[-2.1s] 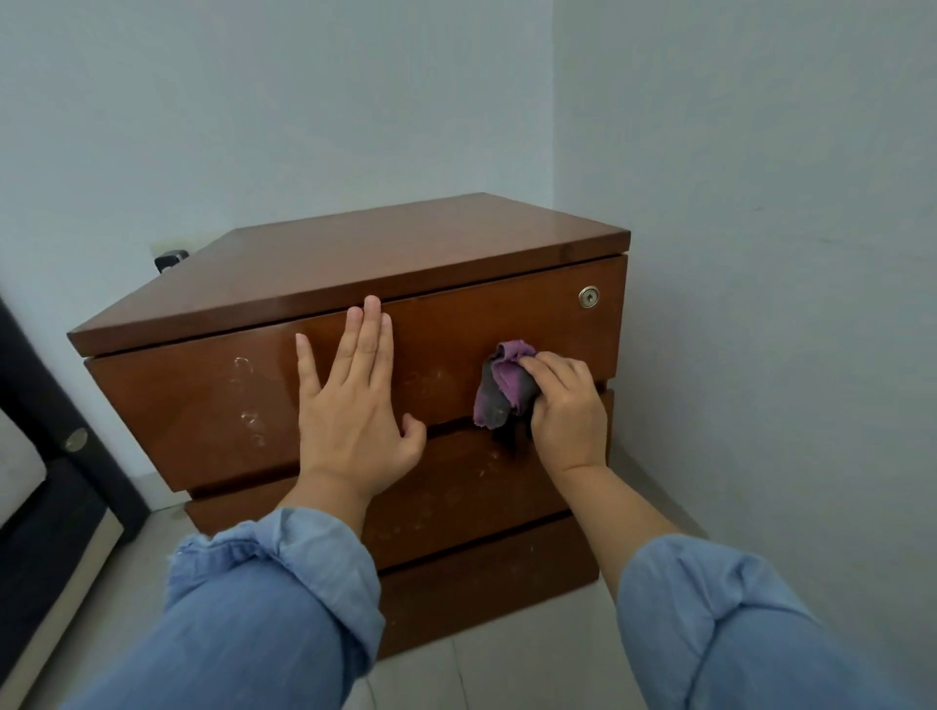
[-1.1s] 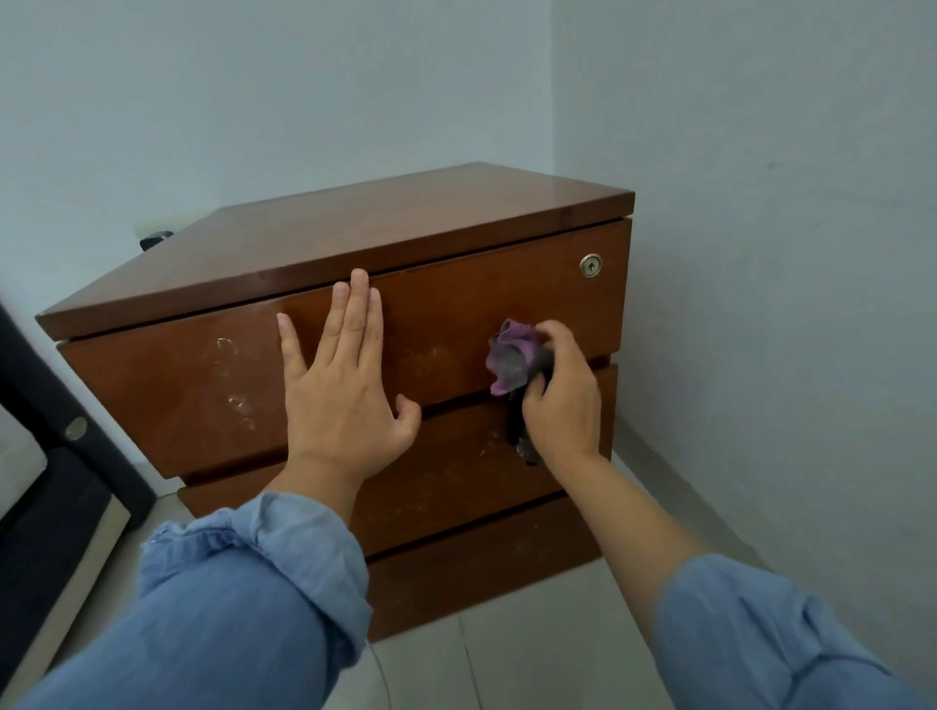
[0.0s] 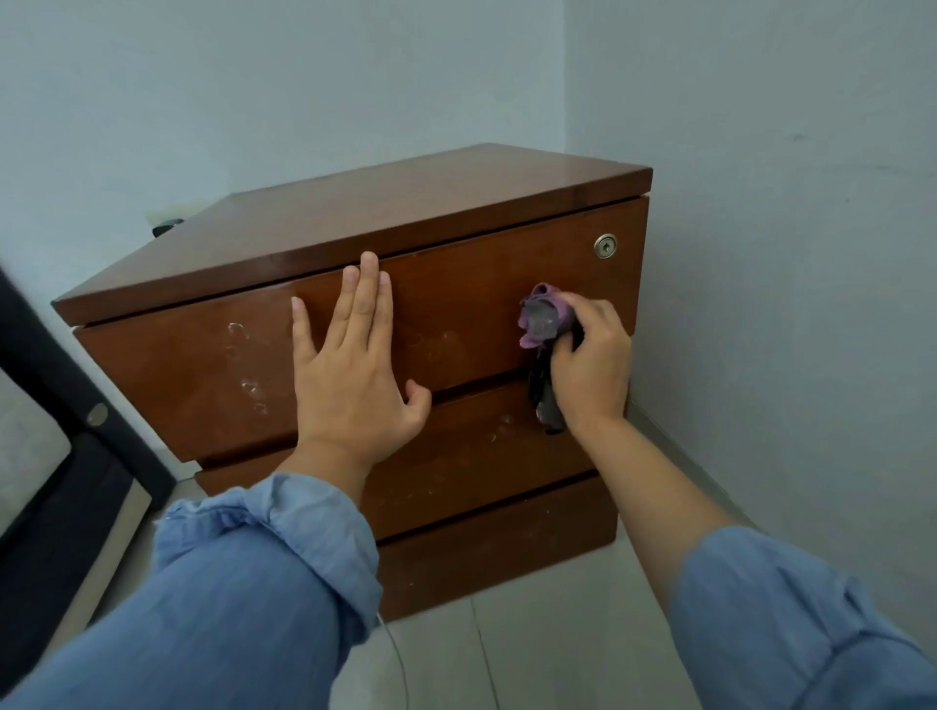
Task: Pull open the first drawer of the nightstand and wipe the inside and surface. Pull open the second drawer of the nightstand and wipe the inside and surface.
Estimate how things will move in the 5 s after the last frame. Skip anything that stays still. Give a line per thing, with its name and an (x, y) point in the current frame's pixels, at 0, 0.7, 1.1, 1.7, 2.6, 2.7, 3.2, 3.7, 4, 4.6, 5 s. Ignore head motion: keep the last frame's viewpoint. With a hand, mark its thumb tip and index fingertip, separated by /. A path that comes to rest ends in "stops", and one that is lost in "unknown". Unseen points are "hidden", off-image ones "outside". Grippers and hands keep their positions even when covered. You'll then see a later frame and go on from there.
purple and gray cleaning cloth: (543, 334) (408, 357) (431, 344) (385, 412) (212, 332) (169, 352) (208, 357) (199, 477) (327, 481) (465, 412) (468, 419)
left hand: (416, 380)/(376, 274) (348, 385)/(321, 289) (348, 441)/(299, 357) (338, 483)/(282, 411) (266, 507)/(191, 457) (264, 515)/(190, 460) (252, 530)/(178, 465) (246, 579)/(207, 506) (262, 551)/(222, 480) (344, 473)/(323, 424) (355, 465)/(339, 429)
right hand: (566, 326)/(557, 295) (445, 350)/(418, 322) (459, 326)/(438, 300) (416, 399)/(377, 382) (252, 315)/(209, 277) (210, 345)/(165, 302) (251, 341)/(195, 306) (239, 461)/(186, 448) (359, 456)/(315, 438) (501, 408)/(480, 375) (498, 407)/(478, 375)

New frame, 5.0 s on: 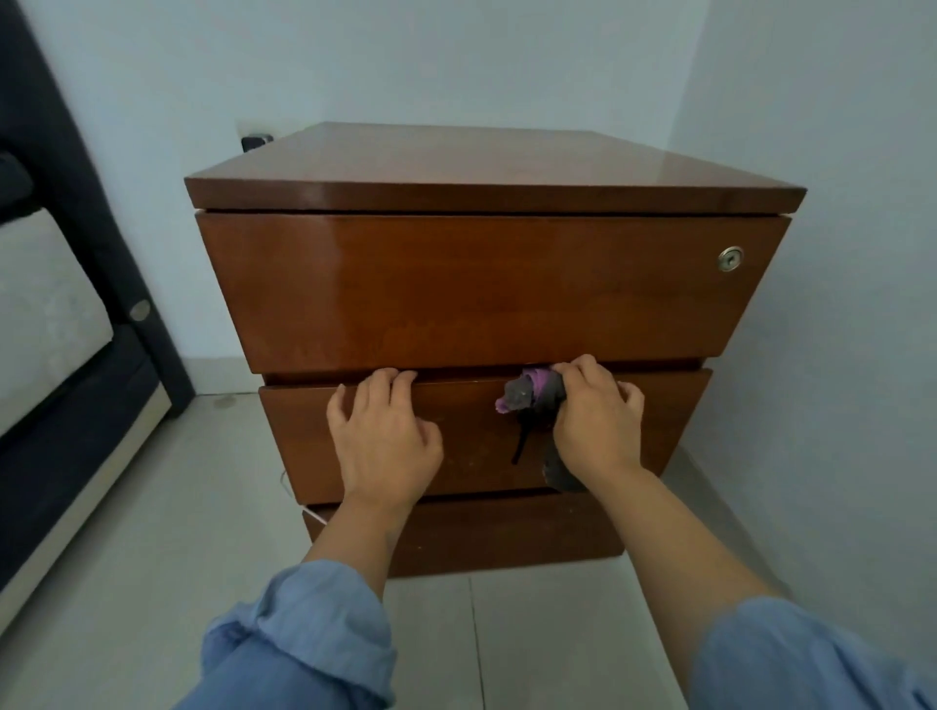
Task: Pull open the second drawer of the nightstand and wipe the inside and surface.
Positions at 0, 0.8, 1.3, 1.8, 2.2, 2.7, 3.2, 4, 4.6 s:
purple and gray cleaning cloth: (537, 398) (548, 394) (643, 372) (701, 386) (579, 390) (555, 389) (427, 395) (297, 410) (463, 476)
brown wooden drawer without a lock: (483, 436) (487, 456) (505, 461) (491, 457) (487, 462) (485, 453) (489, 457) (478, 467) (491, 473)
left hand: (420, 416)/(409, 377) (429, 385)/(414, 382) (494, 406)/(478, 364) (559, 441)/(538, 371) (555, 449)/(536, 373) (391, 441)/(357, 366) (327, 444)/(290, 369) (271, 468)/(267, 405) (340, 523)/(314, 433)
right hand: (573, 393)/(557, 357) (574, 382)/(563, 370) (680, 352)/(667, 321) (720, 373)/(713, 357) (589, 394)/(584, 368) (564, 383)/(573, 362) (438, 387)/(447, 368) (298, 399)/(304, 367) (462, 440)/(466, 403)

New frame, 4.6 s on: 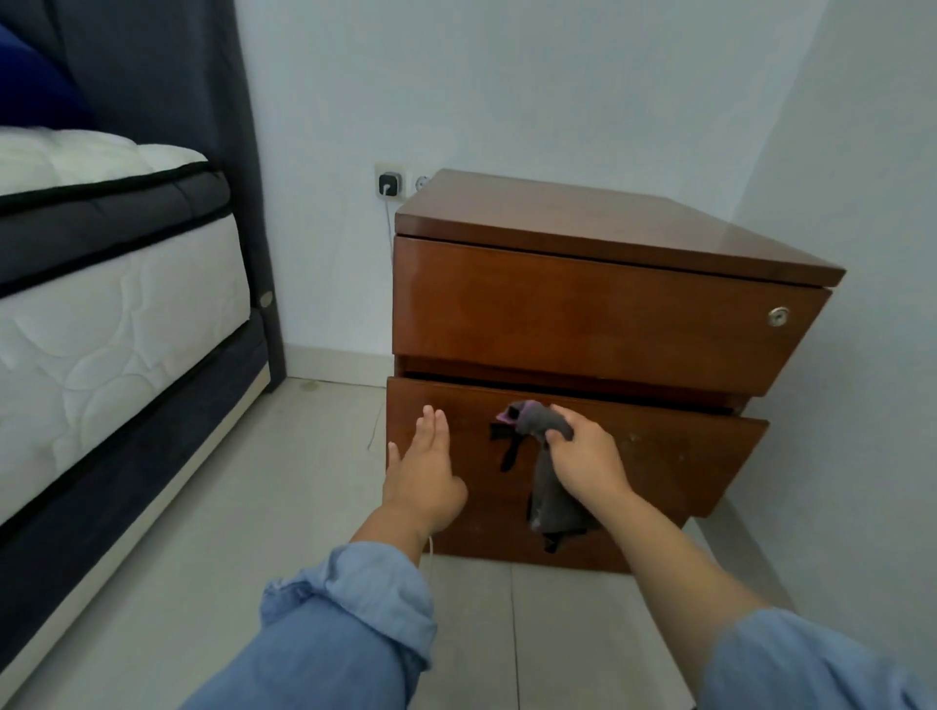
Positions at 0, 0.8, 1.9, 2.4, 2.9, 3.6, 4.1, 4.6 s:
purple and gray cleaning cloth: (543, 454) (570, 450) (626, 478) (665, 428) (584, 463) (543, 475) (570, 431) (555, 413)
brown wooden drawer without a lock: (564, 457) (551, 436) stops
left hand: (448, 472)/(436, 403) (479, 449)/(455, 389) (548, 465)/(551, 392) (508, 457)/(519, 386) (512, 457)/(518, 386) (485, 461)/(487, 388) (444, 476)/(445, 405) (444, 465)/(432, 397)
right hand: (548, 424)/(551, 399) (590, 414)/(608, 403) (647, 472)/(672, 491) (654, 424)/(707, 428) (637, 455)/(650, 474) (592, 465)/(606, 483) (537, 447)/(599, 438) (535, 456)/(561, 396)

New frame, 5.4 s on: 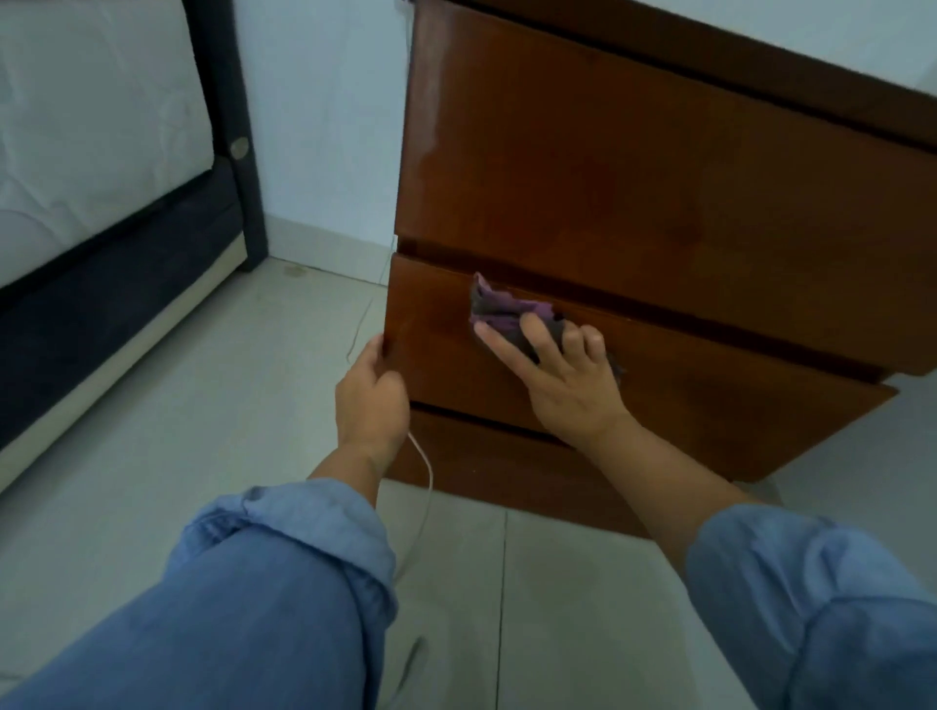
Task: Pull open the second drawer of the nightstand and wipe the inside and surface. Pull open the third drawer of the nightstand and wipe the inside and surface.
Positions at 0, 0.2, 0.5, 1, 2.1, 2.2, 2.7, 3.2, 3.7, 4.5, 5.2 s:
purple and gray cleaning cloth: (515, 321) (450, 328) (450, 385) (419, 355) (609, 493) (603, 489) (600, 497) (605, 498) (689, 511) (609, 474) (530, 458)
brown wooden drawer without a lock: (542, 477) (542, 477) (542, 477) (542, 477) (542, 477) (542, 477) (536, 474) (541, 483) (586, 493) (540, 486) (541, 486)
left hand: (400, 368)/(397, 332) (372, 354)/(391, 336) (372, 351)/(388, 332) (359, 357)/(379, 354) (528, 481)/(507, 422) (529, 481)/(509, 422) (530, 461)/(515, 420) (529, 445)/(513, 430) (588, 488)/(581, 437) (584, 492)/(585, 446) (452, 458)/(447, 407)
right hand: (544, 356)/(491, 317) (468, 363)/(420, 329) (473, 424)/(420, 396) (434, 385)/(394, 360) (625, 509)/(633, 452) (617, 506)/(631, 451) (613, 497)/(627, 455) (620, 485)/(624, 457) (728, 517)/(723, 491) (628, 497)/(628, 452) (545, 487)/(550, 436)

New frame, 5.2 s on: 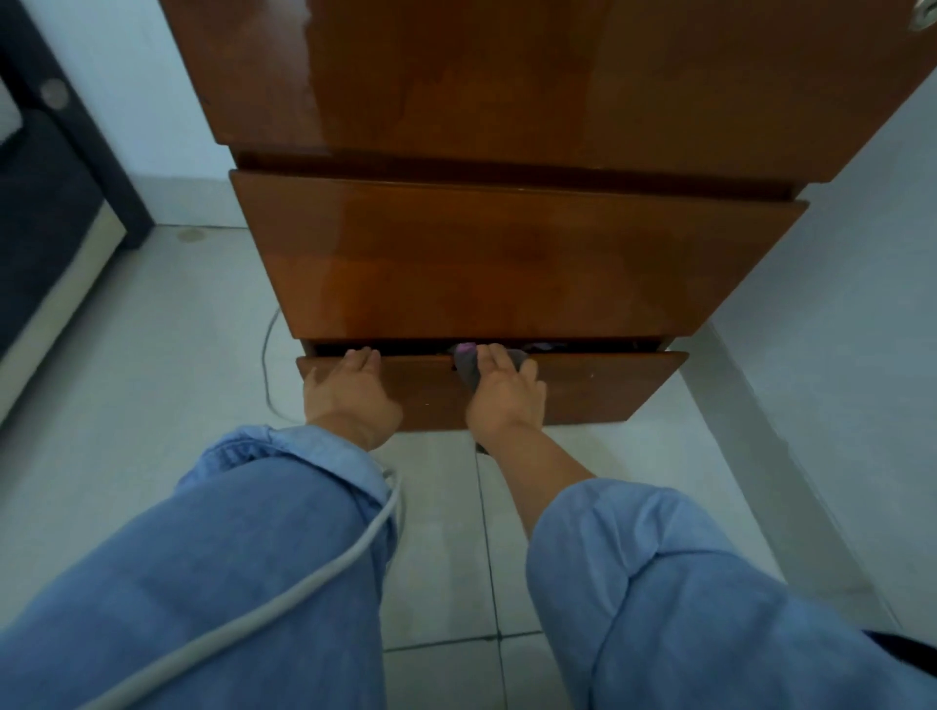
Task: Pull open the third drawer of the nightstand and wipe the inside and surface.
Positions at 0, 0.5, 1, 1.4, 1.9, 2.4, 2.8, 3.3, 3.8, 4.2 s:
purple and gray cleaning cloth: (471, 366) (427, 368) (334, 382) (540, 426) (559, 400) (552, 394) (587, 416) (590, 391) (593, 369) (541, 410)
left hand: (389, 386)/(373, 336) (297, 360)/(312, 342) (298, 365)/(300, 375) (387, 380)/(393, 391) (445, 379)/(441, 370) (470, 373)/(439, 354) (503, 384)/(512, 343) (482, 396)/(518, 346) (474, 400)/(513, 347) (477, 402)/(510, 349)
right hand: (491, 390)/(488, 340) (442, 394)/(441, 340) (345, 404)/(322, 372) (536, 397)/(516, 379) (572, 382)/(554, 367) (565, 372)/(549, 361) (630, 404)/(636, 409) unknown

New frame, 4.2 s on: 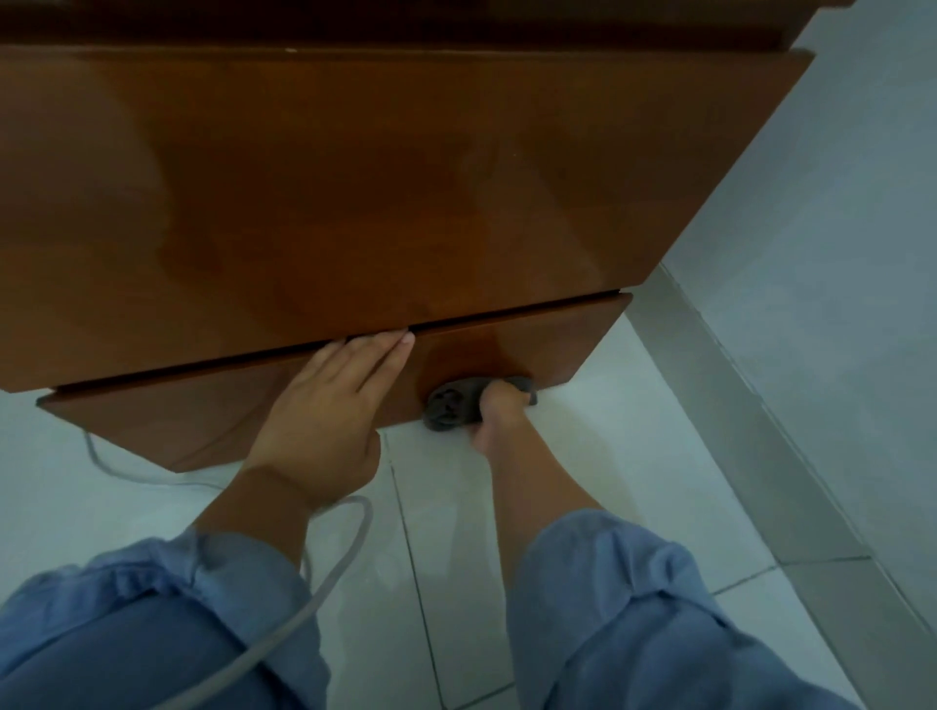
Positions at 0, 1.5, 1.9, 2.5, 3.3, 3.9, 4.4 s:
purple and gray cleaning cloth: (468, 398) hidden (182, 434) (146, 470) (11, 571) hidden hidden
left hand: (361, 426)/(399, 341) (70, 511)/(56, 394) (60, 491)/(38, 374) (44, 532)/(87, 480) outside unknown

